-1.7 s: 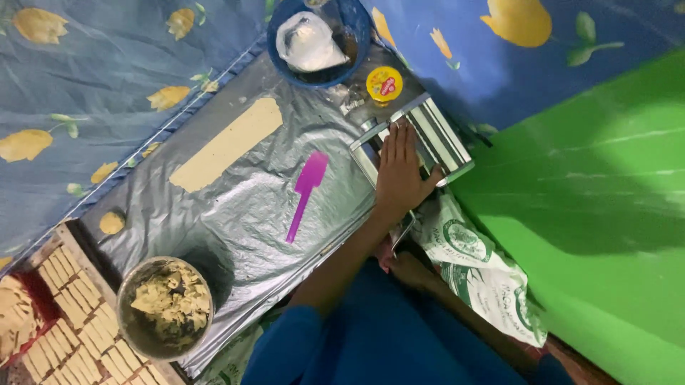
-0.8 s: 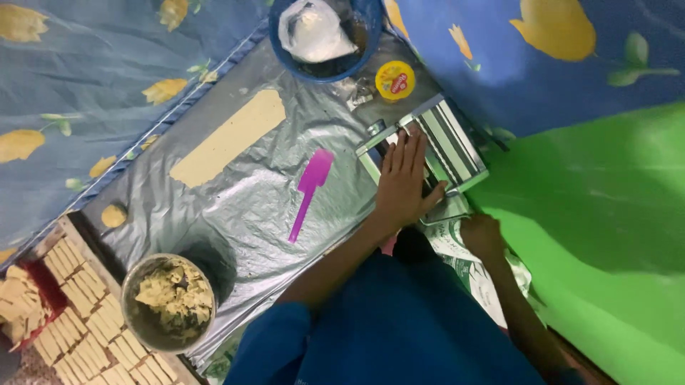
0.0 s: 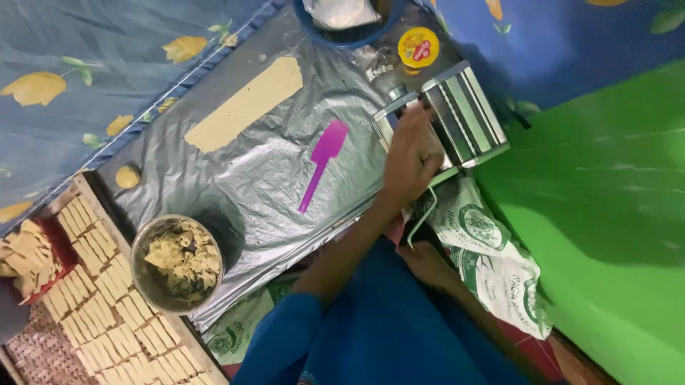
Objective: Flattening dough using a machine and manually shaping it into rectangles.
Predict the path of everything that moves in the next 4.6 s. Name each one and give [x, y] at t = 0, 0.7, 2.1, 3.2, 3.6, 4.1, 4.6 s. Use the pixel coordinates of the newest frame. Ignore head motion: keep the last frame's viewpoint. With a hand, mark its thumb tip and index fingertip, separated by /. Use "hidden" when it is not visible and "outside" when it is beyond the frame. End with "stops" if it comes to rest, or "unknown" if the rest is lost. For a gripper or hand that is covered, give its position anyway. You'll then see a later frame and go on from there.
pasta machine crank with orange grip: [416, 227] [480, 206] [422, 228] [425, 212] [439, 236] [418, 236] [381, 277]
flattened dough sheet: [412, 110] [422, 145] [370, 162] [374, 168] [366, 181] [294, 214] [300, 236]
left hand: [437, 148]/[428, 113] [394, 159]/[389, 134] [354, 170]/[353, 160] [353, 180]/[342, 173] [339, 195]/[327, 189] [285, 213]/[277, 204] [271, 241]/[269, 224]
right hand: [399, 246]/[406, 258] [492, 212]/[501, 220] [409, 248]/[427, 268] [419, 223]/[425, 236] [425, 258]/[446, 267] [446, 223]/[425, 232] [341, 216]/[313, 219]

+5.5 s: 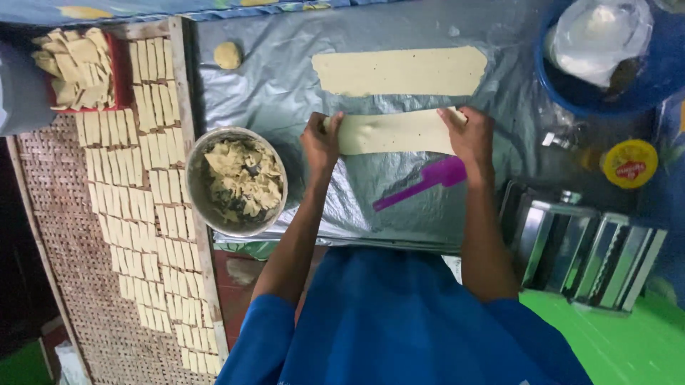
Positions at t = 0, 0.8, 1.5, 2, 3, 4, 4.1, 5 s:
flattened dough sheet: [394, 133] [390, 129] [388, 128] [384, 130] [379, 135] [402, 133] [405, 131] [383, 132]
purple spatula: [427, 182] [427, 182] [427, 182] [427, 182] [427, 182] [451, 189] [460, 186] [440, 202]
left hand: [340, 114]/[326, 127] [329, 107]/[325, 119] [326, 114]/[318, 119] [315, 123]/[308, 125] [306, 168]/[316, 182] [445, 166]/[452, 139] [463, 167]/[465, 136] [439, 174]/[431, 145]
right hand: [438, 111]/[452, 121] [446, 111]/[455, 123] [446, 104]/[460, 115] [452, 119]/[466, 122] [459, 144]/[463, 141] [439, 191]/[458, 190] [435, 194]/[461, 187] [448, 194]/[470, 192]

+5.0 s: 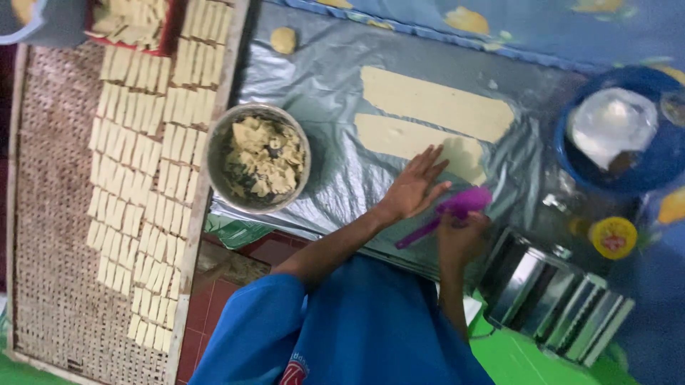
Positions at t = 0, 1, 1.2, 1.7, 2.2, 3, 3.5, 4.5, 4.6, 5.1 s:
purple spatula: [446, 214] [433, 207] stops
small dough ball: [283, 41] hidden hidden [291, 106] [258, 157] [299, 180] [285, 173] [253, 158] [257, 157] [242, 158]
left hand: [448, 188]/[446, 161] [319, 51]/[295, 16] [321, 44]/[307, 27] [307, 88]/[313, 114] [277, 126]/[325, 142] [300, 153]/[328, 154] [310, 168]/[318, 176] [297, 155]/[309, 144] [300, 152]/[311, 153] [270, 128]/[270, 160]
right hand: [445, 211]/[466, 214] [366, 217]/[377, 209] [364, 223]/[376, 215] [338, 166]/[347, 157] [281, 148]/[288, 129] [333, 163]/[327, 166] [298, 174]/[302, 147] [319, 169]/[329, 151] [317, 170]/[324, 153] [292, 166]/[296, 150]

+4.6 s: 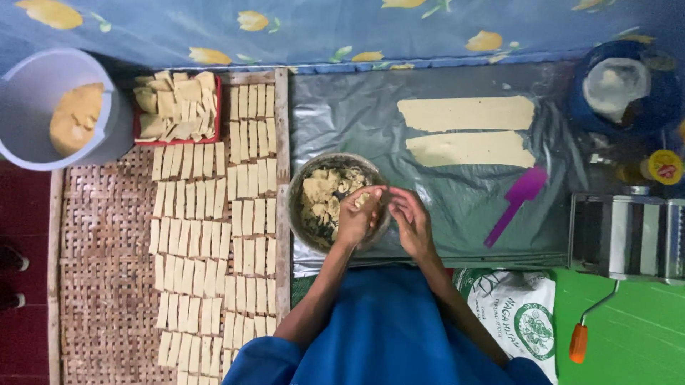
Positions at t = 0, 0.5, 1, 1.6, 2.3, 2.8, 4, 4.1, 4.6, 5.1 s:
small dough ball: [363, 199] [352, 203] [345, 200] [368, 202] [368, 202] [320, 206] [358, 195] [359, 197] [387, 193] [398, 190]
left hand: [378, 192]/[385, 192] [344, 180]/[351, 208] [337, 177]/[347, 198] [325, 186]/[370, 171] [319, 188]/[338, 176] [310, 188]/[320, 189] [363, 180]/[371, 196] [340, 174]/[361, 195] [348, 174]/[390, 172] [360, 194]/[372, 188]
right hand: [391, 206]/[391, 190] [377, 206]/[377, 190] [383, 200]/[379, 189] [358, 200]/[360, 183] [378, 180]/[369, 191] [348, 187]/[346, 169] [370, 201]/[379, 173] [378, 199]/[381, 173] [376, 195]/[382, 177] [401, 181]/[396, 182]

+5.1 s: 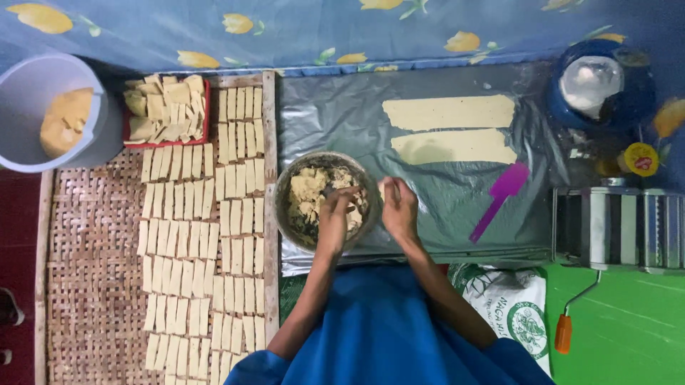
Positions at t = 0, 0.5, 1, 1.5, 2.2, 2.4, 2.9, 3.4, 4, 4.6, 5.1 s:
small dough ball: [384, 190] [366, 192] [347, 195] [371, 201] hidden hidden hidden [425, 177] [446, 173] [452, 196] [413, 182]
left hand: [346, 194]/[358, 188] [353, 180]/[367, 169] [335, 177]/[351, 201] [343, 182]/[374, 188] [379, 185]/[400, 179] [384, 181]/[408, 170] [397, 173]/[411, 192] [406, 165]/[422, 163] [440, 174]/[443, 169] [435, 165]/[436, 152] [421, 163]/[431, 183]
right hand: [387, 181]/[382, 183] [366, 194]/[360, 187] [370, 191]/[368, 183] [362, 197]/[364, 184] [398, 185]/[396, 201] [400, 194]/[392, 192] [437, 174]/[428, 162] [445, 166]/[430, 159] [467, 161]/[444, 152] [462, 153]/[459, 177] [458, 169]/[441, 159]

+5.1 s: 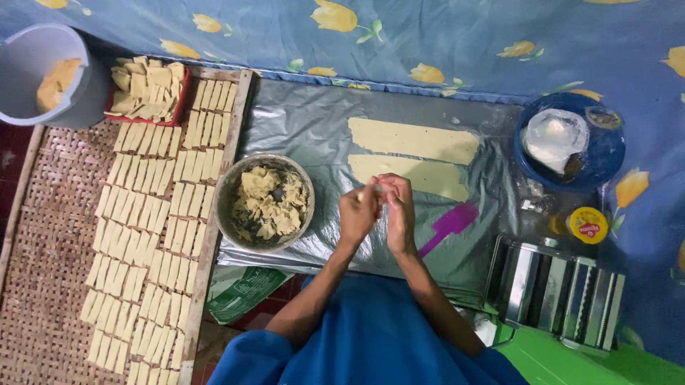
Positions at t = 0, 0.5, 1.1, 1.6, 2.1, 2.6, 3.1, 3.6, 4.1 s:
small dough ball: [363, 197] [366, 195] [377, 182] [392, 187] [388, 191] [386, 189] [380, 192] [380, 197] [391, 196]
left hand: [373, 180]/[381, 201] [355, 174]/[375, 183] [356, 173]/[372, 164] [380, 190]/[389, 184] [386, 198]/[389, 190] [387, 196]/[390, 190] [392, 198]/[390, 193] [391, 203]/[390, 196] [385, 197]/[387, 192]
right hand: [392, 192]/[385, 179] [405, 187]/[391, 183] [385, 184]/[389, 179] [399, 186]/[390, 182] [404, 184]/[399, 174] [401, 181]/[400, 180] [400, 185]/[399, 173] [396, 189]/[393, 183] [393, 188]/[390, 186]

